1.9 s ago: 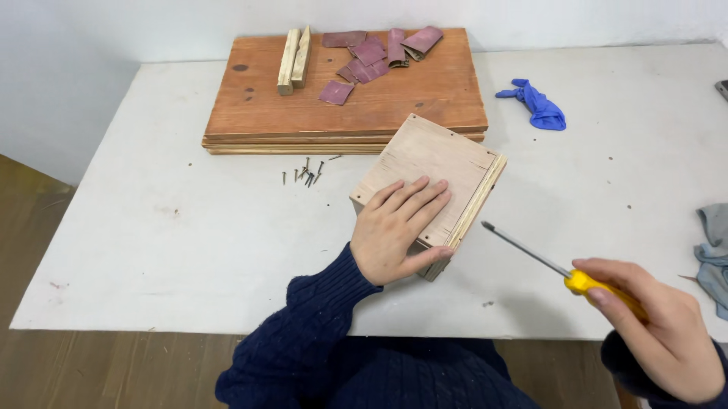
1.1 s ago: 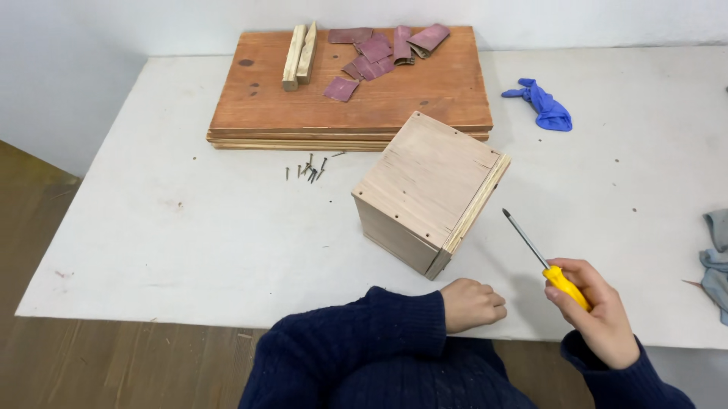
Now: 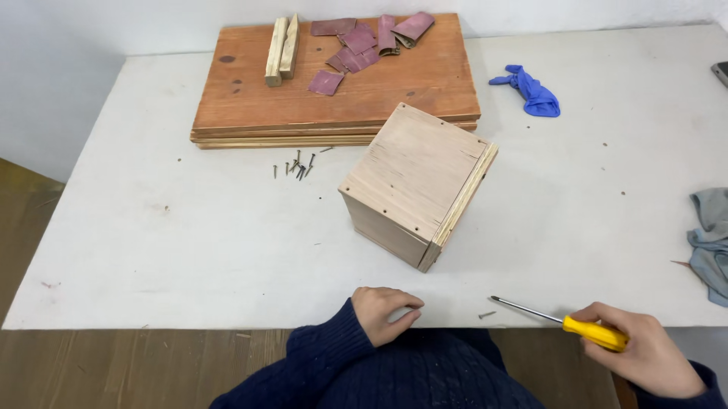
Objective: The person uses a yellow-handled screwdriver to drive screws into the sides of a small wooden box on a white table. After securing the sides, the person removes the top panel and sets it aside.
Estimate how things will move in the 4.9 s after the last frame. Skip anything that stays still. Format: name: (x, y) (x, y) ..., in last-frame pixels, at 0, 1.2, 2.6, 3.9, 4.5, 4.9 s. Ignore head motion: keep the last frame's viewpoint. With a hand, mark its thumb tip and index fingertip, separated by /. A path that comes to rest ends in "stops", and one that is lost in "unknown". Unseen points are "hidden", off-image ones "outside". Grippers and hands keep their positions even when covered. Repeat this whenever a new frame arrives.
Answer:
yellow-handled screwdriver: (563, 322) (553, 259) (554, 219) (558, 227) stops
left hand: (419, 313)/(422, 306) (407, 256)/(414, 253) (437, 120)/(425, 105) (437, 120)/(423, 107) (438, 122)/(421, 114) (438, 120)/(419, 113)
right hand: (590, 345)/(575, 329) (569, 281)/(564, 265) (575, 230)/(565, 233) (577, 241)/(579, 217) (574, 238)/(570, 224) (577, 234)/(551, 246)

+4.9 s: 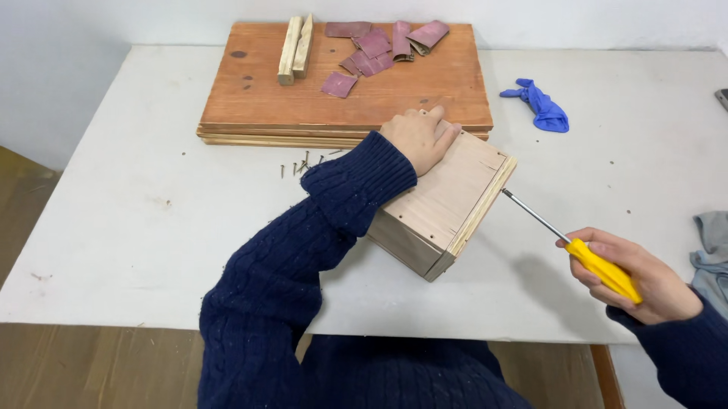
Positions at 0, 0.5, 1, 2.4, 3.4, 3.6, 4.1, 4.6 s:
right hand: (592, 247)/(564, 258) (576, 260)/(582, 226) (593, 258)/(581, 243) (616, 248)/(582, 246) (582, 261)/(579, 212) (604, 240)/(583, 212) (614, 238)/(595, 225) (616, 249)/(598, 242)

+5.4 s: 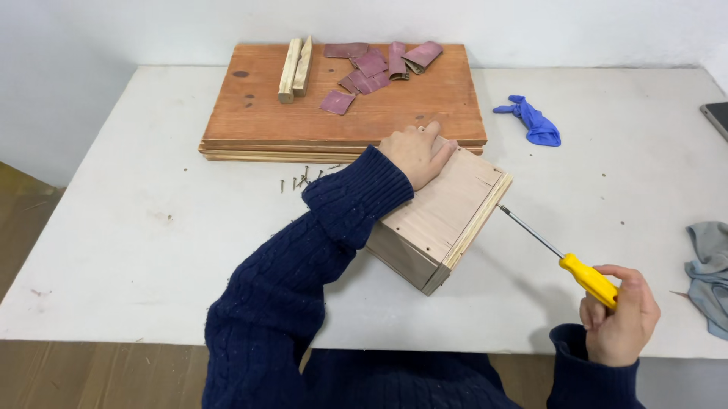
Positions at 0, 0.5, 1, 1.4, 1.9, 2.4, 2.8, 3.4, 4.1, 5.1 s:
yellow-handled screwdriver: (563, 259) (567, 253) (566, 254) (573, 258) (575, 251) (572, 249) (571, 250) (571, 256) (567, 260) (575, 255)
left hand: (453, 142)/(433, 132) (453, 142)/(433, 131) (452, 143)/(433, 129) (453, 142)/(434, 131) (452, 142)/(431, 134) (452, 142)/(432, 132) (451, 142)/(433, 128) (451, 142)/(431, 118) (451, 142)/(430, 123) (505, 216)/(495, 213)
right hand: (649, 283)/(605, 277) (641, 288)/(612, 273) (628, 276)/(618, 274) (597, 283)/(630, 273) (628, 279)/(640, 266) (621, 278)/(629, 265) (598, 275)/(618, 270) (597, 281)/(624, 262) (628, 272)/(621, 267) (609, 284)/(616, 274)

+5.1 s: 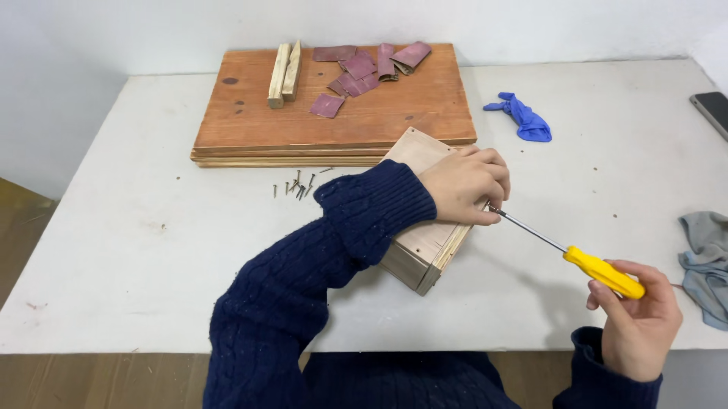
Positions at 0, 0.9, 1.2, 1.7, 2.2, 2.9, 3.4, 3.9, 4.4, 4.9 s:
yellow-handled screwdriver: (568, 251) (580, 271) (601, 250) (579, 251) (586, 254) (581, 255) (573, 265) (566, 271) (563, 272) (588, 271)
left hand: (496, 215)/(486, 212) (492, 211)/(490, 214) (493, 209)/(490, 213) (495, 212)/(490, 215) (495, 214)/(495, 214) (499, 217)/(492, 216) (497, 217)/(491, 216) (498, 222)/(497, 208) (500, 222)/(509, 209) (506, 210)/(502, 204)
right hand: (602, 279)/(609, 269) (636, 286)/(665, 272) (671, 299)/(689, 285) (650, 295)/(664, 282) (658, 297)/(672, 284) (652, 299)/(665, 284) (616, 296)/(637, 293) (586, 291)/(603, 284) (612, 290)/(611, 285) (597, 295)/(624, 294)

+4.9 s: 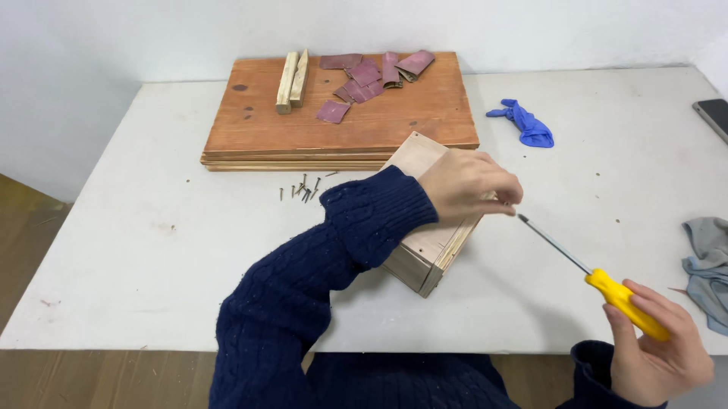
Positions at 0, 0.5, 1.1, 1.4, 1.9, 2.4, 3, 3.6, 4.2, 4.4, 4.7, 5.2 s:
yellow-handled screwdriver: (591, 275) (638, 282) (604, 282) (608, 283) (604, 281) (606, 282) (604, 286) (535, 313) (502, 328) (501, 329) (501, 330) (535, 319)
small plywood box: (423, 228) (423, 228) (423, 228) (423, 228) (423, 228) (423, 228) (423, 228) (428, 222) (428, 223) (429, 223) (430, 222) (441, 221)
square plywood panel: (422, 195) (422, 195) (422, 194) (407, 170) (326, 119) (393, 129) (425, 118) (416, 119) stops
left hand: (509, 213)/(505, 207) (335, 165)/(338, 163) (384, 174)/(398, 173) (375, 165)/(383, 157) (320, 144)/(311, 122) (367, 134)/(368, 129) (394, 142)/(401, 121) (386, 241)/(387, 202) (374, 236)/(379, 221) (373, 237)/(379, 223) (384, 247)/(381, 226) (398, 225)/(400, 211)
right hand: (601, 298)/(627, 298) (662, 309)/(682, 307) (631, 307)/(647, 306) (635, 308)/(651, 307) (631, 307)/(646, 305) (635, 309)/(649, 305) (644, 311)/(639, 306) (566, 335)/(548, 310) (512, 348)/(510, 330) (510, 348)/(509, 331) (510, 350)/(509, 332) (546, 338)/(547, 325)

